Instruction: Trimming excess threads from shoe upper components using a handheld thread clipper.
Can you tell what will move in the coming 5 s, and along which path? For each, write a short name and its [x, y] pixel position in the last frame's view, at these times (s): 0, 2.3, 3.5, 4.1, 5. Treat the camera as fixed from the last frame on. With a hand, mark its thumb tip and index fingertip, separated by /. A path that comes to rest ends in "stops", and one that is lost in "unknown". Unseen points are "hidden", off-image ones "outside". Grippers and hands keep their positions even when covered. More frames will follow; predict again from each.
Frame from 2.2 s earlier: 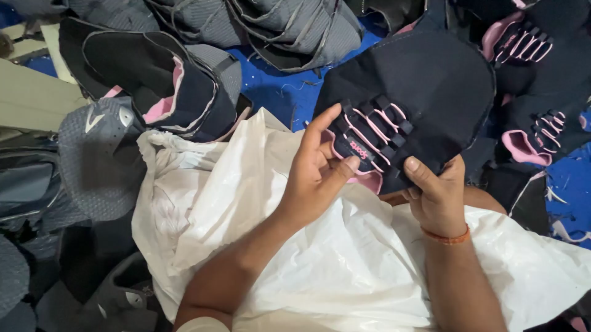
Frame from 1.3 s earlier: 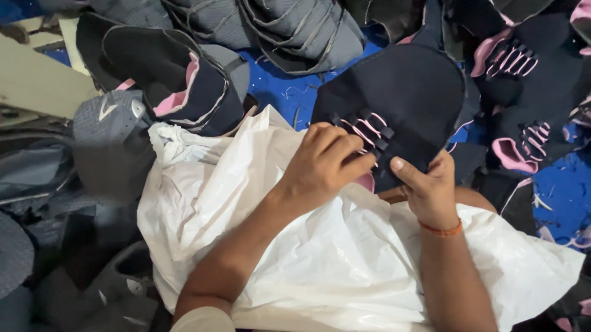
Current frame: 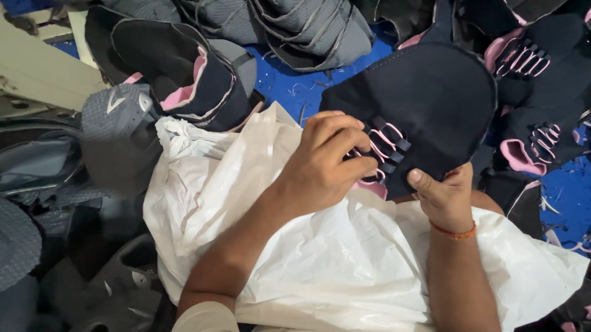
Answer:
navy shoe upper with pink laces: [409, 118] [335, 126] [366, 161] [380, 137] [395, 152]
red-handled metal thread clipper: hidden [394, 176] hidden [451, 146] [460, 145]
left hand: [365, 172]/[369, 168] [285, 131]/[288, 124] [336, 132]/[340, 131] [355, 153]/[362, 126] [374, 150]/[381, 130]
right hand: [407, 170]/[416, 148] [365, 191]/[375, 178] [377, 197]/[374, 181] [427, 160]/[424, 147] [422, 144]/[425, 129]

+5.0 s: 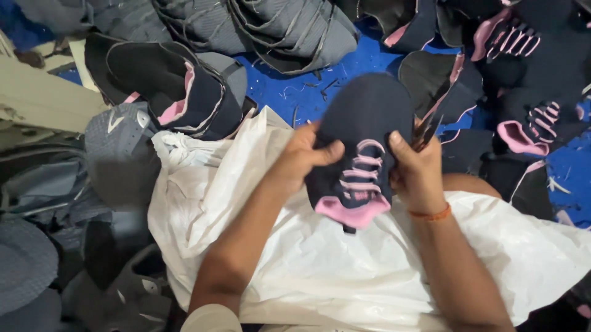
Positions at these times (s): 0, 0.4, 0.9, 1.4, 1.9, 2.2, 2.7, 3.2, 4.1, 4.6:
navy shoe upper with pink laces: [365, 148] [323, 92] [351, 104] [353, 112] [356, 109] [342, 119] [348, 111] [342, 110] [341, 115] [340, 123]
red-handled metal thread clipper: [426, 135] [410, 145] [414, 144] [406, 147] [411, 146] [404, 150] [401, 148] [400, 149] [386, 153] [410, 149]
left hand: [343, 148]/[351, 128] [308, 117]/[305, 100] [336, 132]/[338, 123] [333, 128]/[309, 92] [326, 130]/[317, 125] [327, 133]/[323, 132] [347, 144]/[339, 131] [347, 146]/[341, 140] [339, 137]/[337, 130] [317, 122]/[282, 77]
right hand: [389, 138]/[393, 122] [392, 136]/[380, 136] [386, 142]/[397, 131] [373, 148]/[385, 139] [381, 145]/[391, 138] [371, 152]/[383, 144] [371, 146]/[382, 140] [370, 148]/[378, 141] [367, 154]/[374, 144] [381, 150]/[393, 137]

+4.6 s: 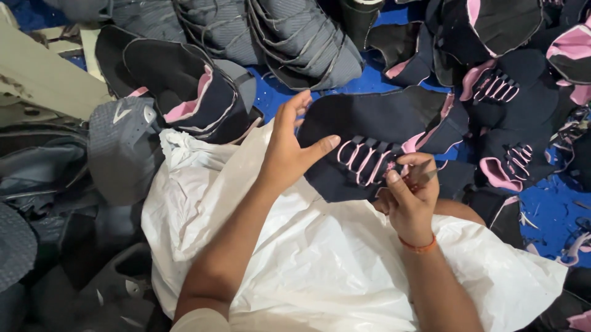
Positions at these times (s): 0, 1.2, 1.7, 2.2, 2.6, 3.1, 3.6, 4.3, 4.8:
navy shoe upper with pink laces: [356, 143] [346, 176] [380, 126] [362, 126] [345, 122] [373, 159] [373, 159] [366, 178] [375, 165]
red-handled metal thread clipper: [418, 175] [405, 183] [428, 164] [415, 168] [464, 165] [449, 172] [451, 173] [431, 177] [448, 171]
left hand: [335, 139]/[307, 94] [349, 158]/[349, 141] [320, 136]/[335, 118] [349, 155]/[350, 139] [330, 143]/[330, 125] [353, 200]/[354, 160] [354, 196]/[357, 167] [355, 203]/[363, 156] [347, 190]/[359, 158]
right hand: [390, 174]/[403, 163] [381, 193]/[390, 175] [404, 159]/[409, 151] [393, 169]/[401, 158] [428, 156]/[439, 145] [408, 169]/[420, 162] [411, 170]/[424, 164] [393, 177]/[406, 157] [422, 165]/[420, 161]

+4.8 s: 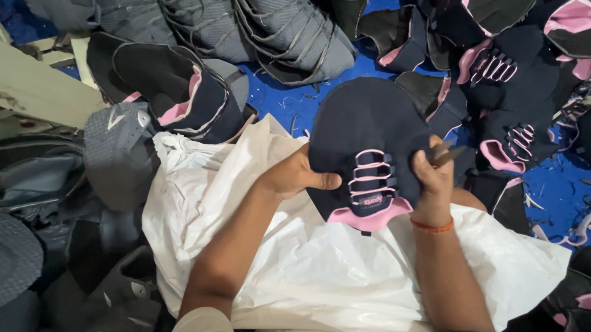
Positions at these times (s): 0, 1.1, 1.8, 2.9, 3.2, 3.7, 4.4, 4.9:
navy shoe upper with pink laces: [368, 155] [353, 155] [358, 155] [365, 154] [364, 154] [355, 145] [379, 65] hidden
red-handled metal thread clipper: [443, 156] [417, 159] [427, 162] [434, 161] [432, 158] [416, 148] [382, 129] [427, 145]
left hand: [339, 182]/[351, 149] [324, 159]/[332, 131] [327, 164]/[338, 134] [330, 175]/[344, 149] [331, 178]/[344, 154] [327, 136]/[334, 129] [355, 115]/[362, 97] [399, 139]/[402, 125]
right hand: [416, 151]/[415, 148] [399, 168]/[390, 141] [402, 172]/[395, 143] [407, 170]/[407, 129] [409, 166]/[410, 134] [399, 146]/[395, 137] [364, 131]/[368, 126] [429, 129]/[425, 121]

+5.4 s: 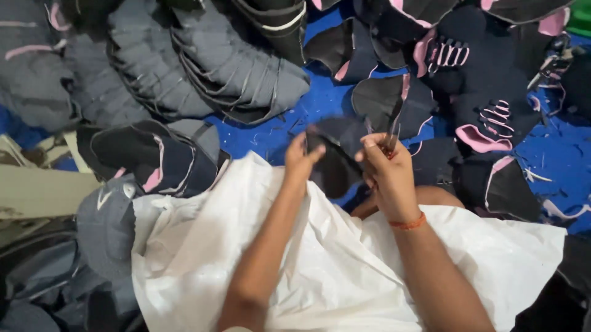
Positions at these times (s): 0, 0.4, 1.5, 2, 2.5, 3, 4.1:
navy shoe upper with pink laces: [336, 155] [351, 140] [354, 154] [359, 162] [347, 169] [347, 169] [344, 160]
red-handled metal thread clipper: [390, 145] [403, 152] [396, 165] [382, 174] [390, 167] [390, 165] [395, 163]
left hand: [323, 149]/[312, 132] [338, 171]/[332, 168] [332, 182]/[333, 166] [338, 184]/[338, 179] [310, 175]/[311, 182] [280, 160]/[288, 177] [286, 166]/[291, 173]
right hand: [371, 142]/[366, 143] [383, 156]/[378, 166] [374, 167]/[377, 174] [361, 172]/[360, 170] [369, 170]/[375, 175] [370, 169]/[369, 169] [377, 163]/[370, 162]

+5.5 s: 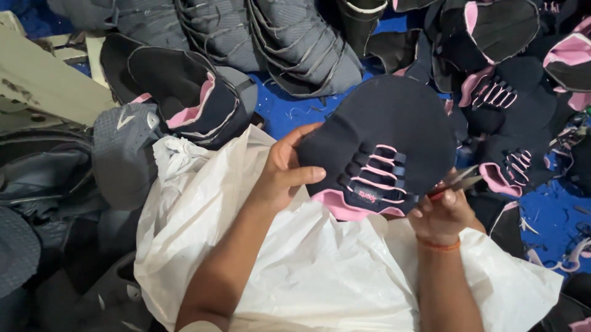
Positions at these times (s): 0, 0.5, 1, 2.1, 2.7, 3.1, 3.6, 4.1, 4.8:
navy shoe upper with pink laces: [380, 148] [374, 168] [376, 167] [378, 130] [377, 122] [385, 121] [381, 120] [387, 124] [381, 123]
red-handled metal thread clipper: [451, 185] [448, 186] [447, 185] [437, 176] [369, 180] [374, 179] stops
left hand: [319, 174]/[322, 126] [339, 192]/[345, 168] [338, 190]/[345, 166] [342, 167]/[343, 138] [344, 163]/[341, 138] [347, 162]/[347, 139] [347, 165]/[347, 142] [347, 167]/[348, 146] [348, 164]/[347, 138]
right hand: [444, 203]/[435, 182] [412, 190]/[411, 155] [416, 187]/[418, 157] [413, 174]/[413, 180] [362, 195]/[380, 172] [363, 191]/[381, 170] [364, 189]/[381, 169] [364, 187]/[381, 167] [366, 187]/[387, 167]

